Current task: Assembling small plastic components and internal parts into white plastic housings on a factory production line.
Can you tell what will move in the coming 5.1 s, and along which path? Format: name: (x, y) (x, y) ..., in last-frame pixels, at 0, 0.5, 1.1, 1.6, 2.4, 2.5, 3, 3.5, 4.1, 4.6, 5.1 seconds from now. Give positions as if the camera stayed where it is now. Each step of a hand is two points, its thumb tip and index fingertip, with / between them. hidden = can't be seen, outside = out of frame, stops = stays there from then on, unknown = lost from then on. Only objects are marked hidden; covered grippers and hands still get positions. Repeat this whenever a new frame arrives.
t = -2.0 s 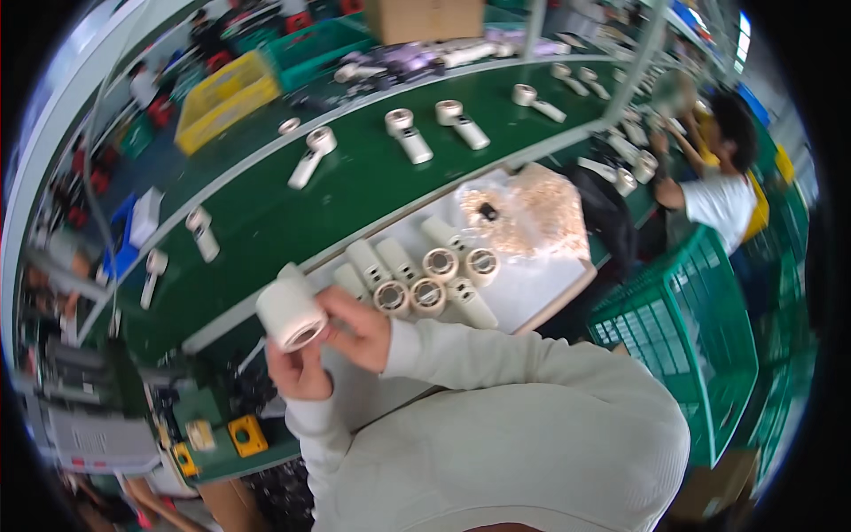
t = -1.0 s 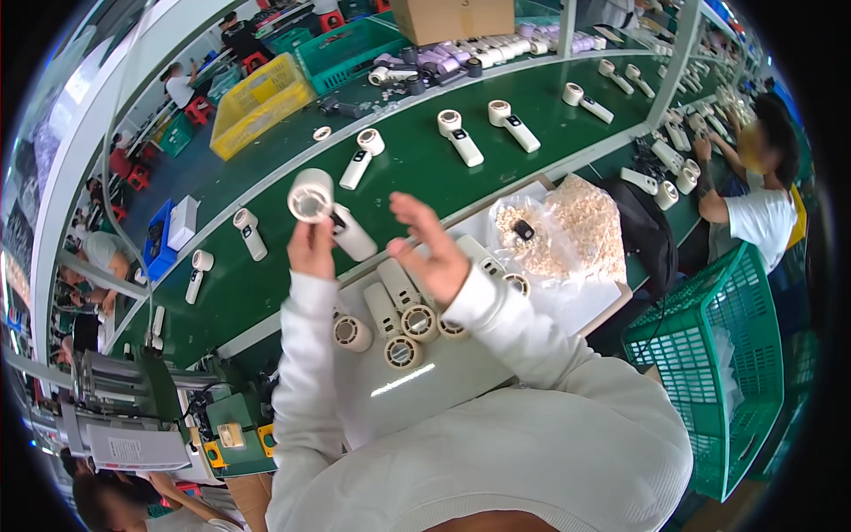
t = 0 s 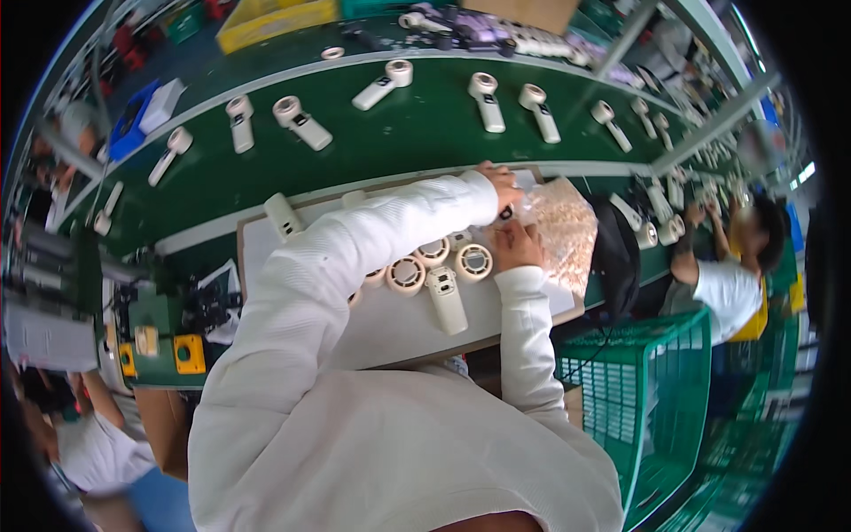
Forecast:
small black plastic panel: (507, 211) (320, 163) (254, 279) (269, 294) (258, 321) (255, 319) (254, 323) (227, 370) (229, 382) stops
white handheld fan housing: (289, 223) (289, 223) (277, 286) (289, 302) (270, 300) stops
left hand: (499, 206)/(507, 202) (322, 180)/(316, 176) (258, 287)/(252, 284) (280, 304)/(274, 303) (288, 323)/(282, 316) (283, 321)/(277, 312) (276, 319)/(273, 309) (213, 359)/(204, 346) (176, 424)/(173, 415) (178, 409)/(176, 401) (152, 408)/(151, 403)
right hand: (502, 235)/(507, 233) (540, 234)/(538, 232) (446, 250)/(443, 239) (303, 321)/(297, 311) (299, 306)/(289, 301) (297, 299)/(287, 294) (300, 291)/(293, 286) (246, 330)/(244, 333) (237, 346)/(240, 353) stops

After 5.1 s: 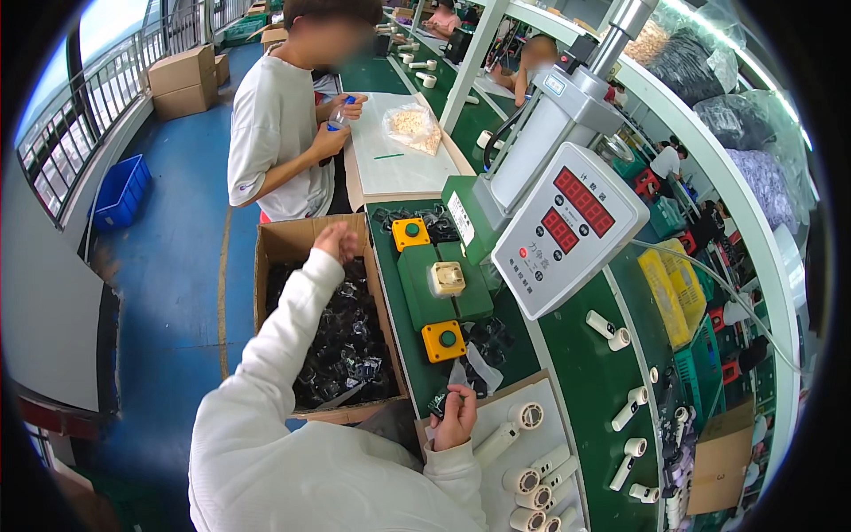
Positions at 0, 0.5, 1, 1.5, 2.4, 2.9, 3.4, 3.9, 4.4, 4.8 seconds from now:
left hand: (340, 236)/(343, 233) (347, 147)/(330, 141) (335, 153)/(320, 137) (324, 161)/(319, 155) (312, 169)/(310, 160) (315, 170)/(310, 160) (325, 166)/(320, 154) (329, 166)/(323, 159) (314, 157)/(310, 145) (332, 221)/(334, 206)
right hand: (453, 396)/(449, 391) (438, 396)/(437, 390) (437, 406)/(439, 401) (440, 402)/(441, 399) (439, 400)/(439, 396) (439, 397)/(438, 392) (435, 400)/(434, 396) (434, 401)/(433, 397) (435, 393)/(433, 388) (443, 389)/(438, 383)

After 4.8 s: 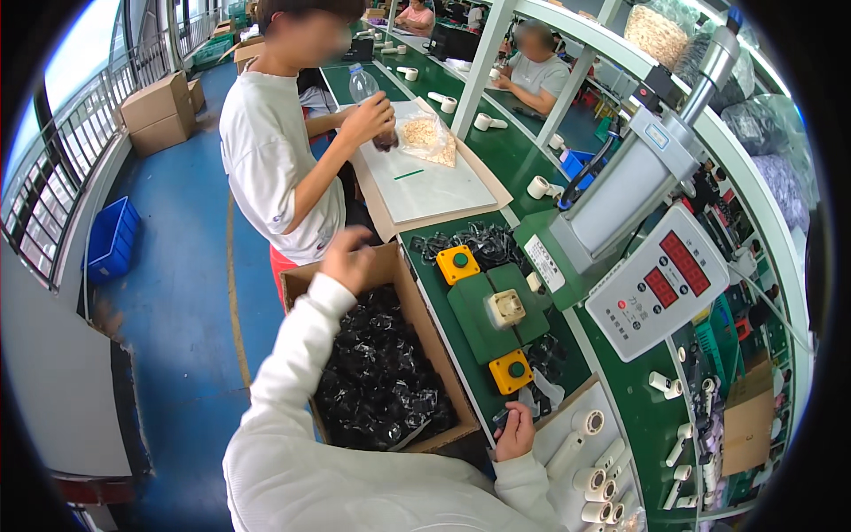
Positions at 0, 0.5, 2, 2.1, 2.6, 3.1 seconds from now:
left hand: (367, 258)/(366, 240) (389, 214)/(372, 178) (350, 168)/(330, 155) (348, 166)/(327, 154) (334, 202)/(325, 181) (448, 350)/(459, 335)

